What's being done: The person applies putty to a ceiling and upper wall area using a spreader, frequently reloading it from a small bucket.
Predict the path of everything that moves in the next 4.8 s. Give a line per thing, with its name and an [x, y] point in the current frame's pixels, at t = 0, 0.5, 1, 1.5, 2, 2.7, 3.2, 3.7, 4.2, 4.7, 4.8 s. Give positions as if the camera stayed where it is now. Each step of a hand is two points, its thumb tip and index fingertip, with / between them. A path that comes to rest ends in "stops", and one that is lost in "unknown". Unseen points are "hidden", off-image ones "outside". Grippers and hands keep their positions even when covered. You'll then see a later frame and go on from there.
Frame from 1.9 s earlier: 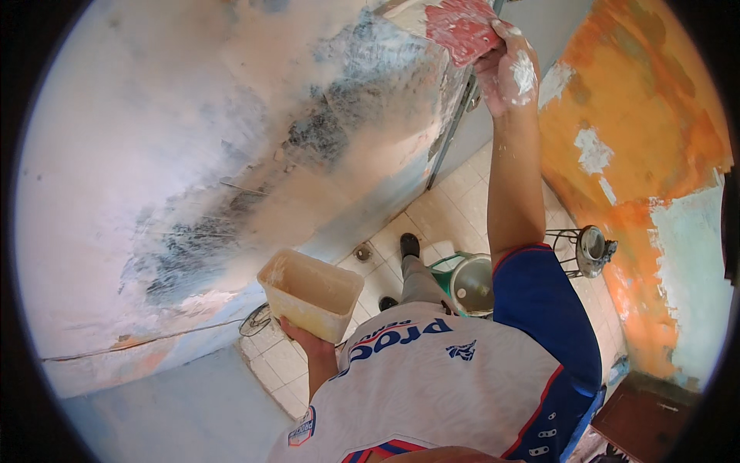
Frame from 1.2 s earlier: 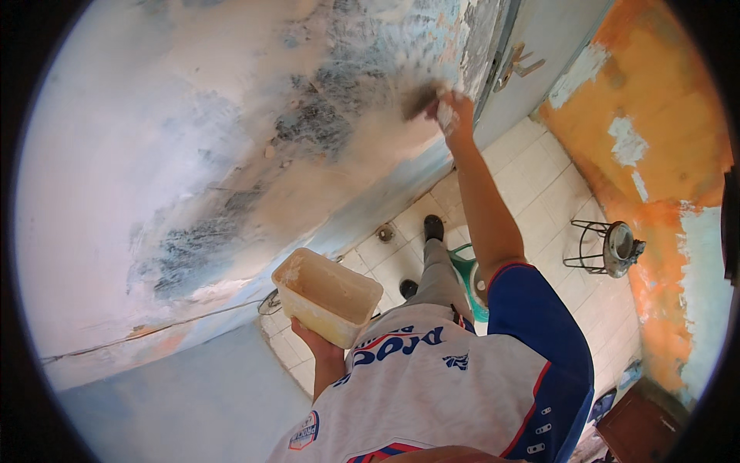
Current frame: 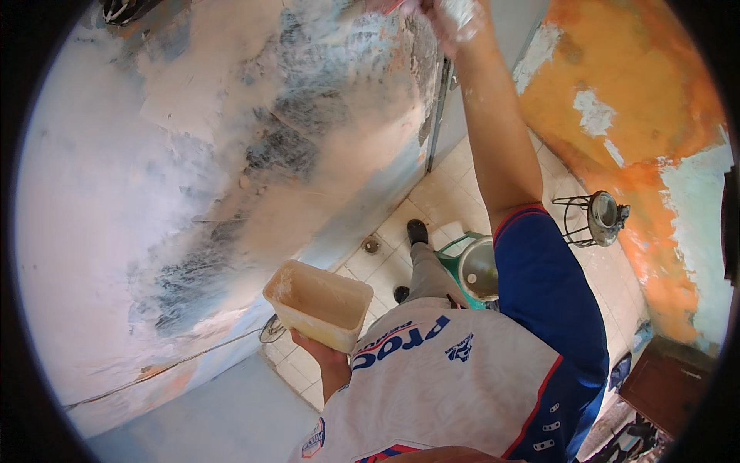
red putty spreader: [391, 6] [427, 128] outside [410, 170] [328, 36] [372, 189] [237, 57] [395, 189] [304, 22] [384, 192] [364, 172]
cream rectangular plastic tub: [317, 304] [327, 296] [328, 302] [335, 329] [322, 330] [322, 345] [312, 338] [323, 359] [320, 333] [325, 347] [323, 346]
left hand: [292, 320]/[306, 296] [296, 314]/[311, 291] [297, 329]/[310, 303] [303, 351]/[313, 328] [295, 357]/[302, 334] [297, 374]/[304, 350] [292, 369]/[296, 344] [306, 389]/[310, 365] [299, 364]/[305, 340] [302, 376]/[310, 354] [301, 375]/[308, 353]
right hand: outside [440, 114]/[432, 126] outside [420, 160]/[416, 164] outside/[346, 6] [380, 179]/[373, 185] outside/[198, 30] [402, 175]/[394, 185] outside [387, 179]/[383, 187] [374, 157]/[371, 165]

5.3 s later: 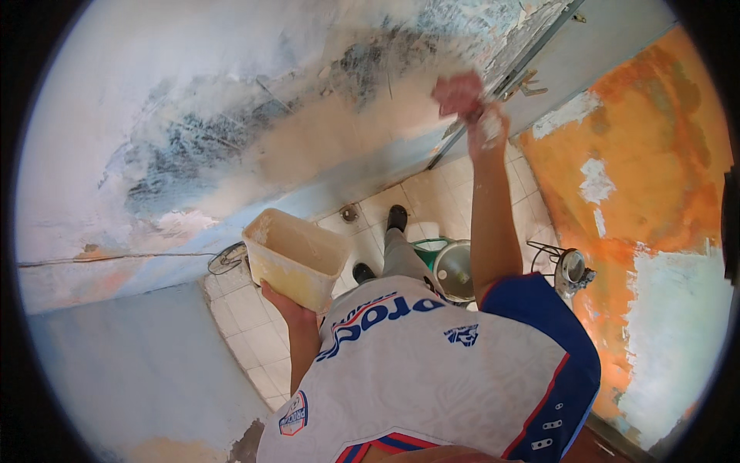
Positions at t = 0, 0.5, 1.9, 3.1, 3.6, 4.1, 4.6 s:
red putty spreader: [457, 93] [444, 88] [434, 158] [436, 111] [483, 68] [426, 99] [463, 98]
cream rectangular plastic tub: [296, 258] [307, 257] [300, 265] [308, 260] [318, 248] [313, 261] [316, 250]
left hand: [262, 282]/[276, 258] [271, 276]/[286, 256] [262, 284]/[276, 263] [270, 279]/[285, 259] [277, 265]/[293, 245] [272, 278]/[288, 258] [274, 267]/[291, 248]
right hand: [495, 100]/[477, 94] [471, 75]/[456, 80] [451, 150]/[435, 158] [456, 100]/[449, 109] [522, 75]/[504, 73] [449, 82]/[444, 95] [501, 104]/[485, 100]

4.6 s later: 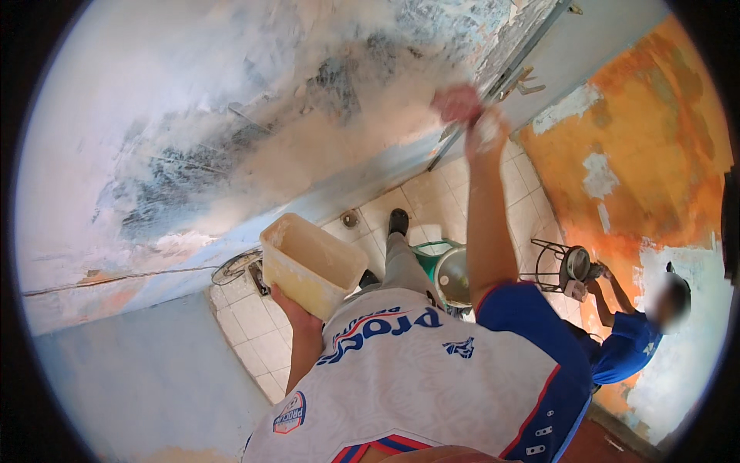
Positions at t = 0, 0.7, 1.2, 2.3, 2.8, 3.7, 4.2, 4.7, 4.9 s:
red putty spreader: [456, 102] [480, 35] [426, 135] [484, 59] [489, 122] [367, 196] [290, 244] [227, 294] [226, 310]
cream rectangular plastic tub: [312, 265] [308, 266] [306, 267] [326, 242] [305, 261] [297, 298] [256, 333] [222, 322] [229, 314]
right hand: [496, 107]/[479, 103] [532, 47]/[523, 48] [439, 129]/[436, 137] [511, 43]/[501, 51] [529, 139]/[531, 138] [385, 192]/[387, 173] [300, 233]/[299, 220] [237, 299]/[238, 283] [236, 317]/[240, 305]

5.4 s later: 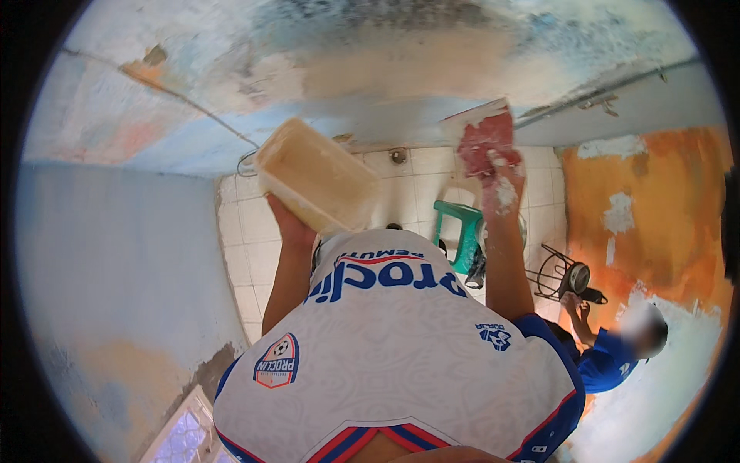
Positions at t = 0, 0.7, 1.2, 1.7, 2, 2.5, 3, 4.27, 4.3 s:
red putty spreader: [483, 137] [472, 164] [531, 119] [520, 117] [500, 115] [472, 115] [420, 114] [409, 143] [414, 141]
cream rectangular plastic tub: [317, 178] [358, 148] [407, 126] [414, 146] [391, 157] [312, 171] [238, 192] [277, 166] [285, 163]
left hand: [265, 190]/[288, 164] [322, 144]/[350, 131] [397, 124]/[404, 113] [411, 151]/[410, 134] [378, 155]/[383, 140] [289, 172]/[306, 156] [213, 195]/[233, 177] [251, 160]/[274, 149] [251, 160]/[274, 149]
right hand: [493, 154]/[499, 142] [482, 164]/[477, 161] [527, 121]/[530, 118] [511, 120]/[518, 116] [494, 119]/[502, 112] [466, 121]/[473, 113] [414, 123]/[423, 110] [411, 155]/[417, 148] [416, 154]/[422, 148]

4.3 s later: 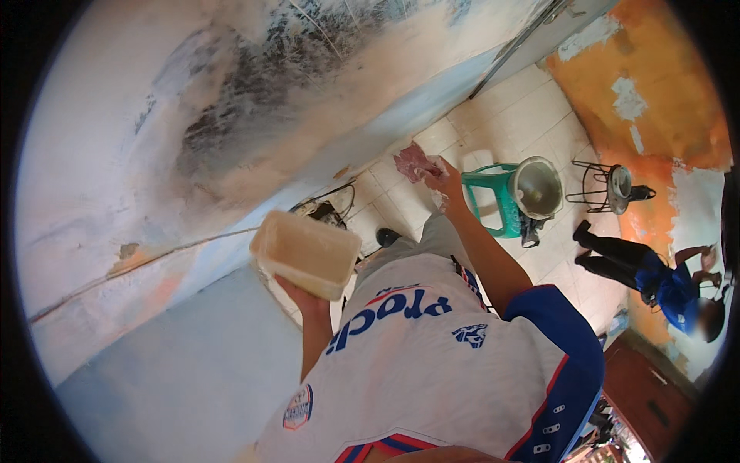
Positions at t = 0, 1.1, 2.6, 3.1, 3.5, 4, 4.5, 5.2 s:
red putty spreader: [412, 161] [455, 140] [278, 170] [269, 132] [309, 179] [298, 190] [245, 158] [263, 142]
cream rectangular plastic tub: [305, 253] [380, 239] [235, 326] [213, 333] [209, 328] [214, 330] [218, 333] [222, 330]
left hand: [274, 272]/[288, 245] [355, 285]/[357, 251] [215, 345]/[225, 322] [198, 354]/[204, 327] [193, 349]/[199, 322] [198, 351]/[204, 325] [203, 353]/[209, 329] unknown
right hand: [421, 174]/[422, 162] [471, 147]/[446, 127] [288, 154]/[279, 168] [271, 113]/[262, 126] [315, 169]/[310, 174] [303, 181]/[303, 189] [260, 144]/[251, 163] [274, 125]/[260, 132]

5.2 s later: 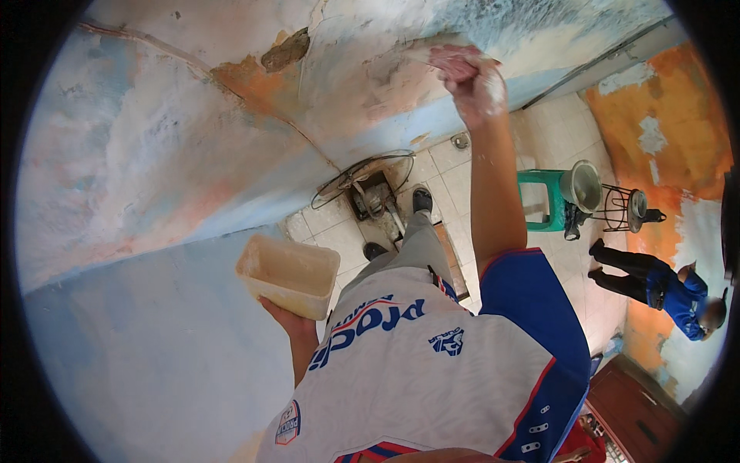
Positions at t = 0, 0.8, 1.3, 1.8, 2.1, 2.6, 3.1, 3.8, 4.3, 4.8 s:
red putty spreader: [452, 60] [464, 46] [441, 53] [426, 66] [445, 103] [452, 84] [435, 75] [422, 92] [433, 156] [423, 137]
cream rectangular plastic tub: [283, 272] [289, 269] [286, 280] [290, 274] [292, 271] [296, 265] [302, 265] [294, 277] [297, 267] [307, 250]
right hand: [471, 51]/[456, 51] [498, 45]/[470, 27] [448, 40]/[436, 42] [443, 46]/[428, 53] [461, 93]/[448, 99] [479, 76]/[461, 81] [448, 61]/[432, 65] [431, 77]/[419, 82] [434, 160]/[432, 155] [422, 135]/[419, 135]

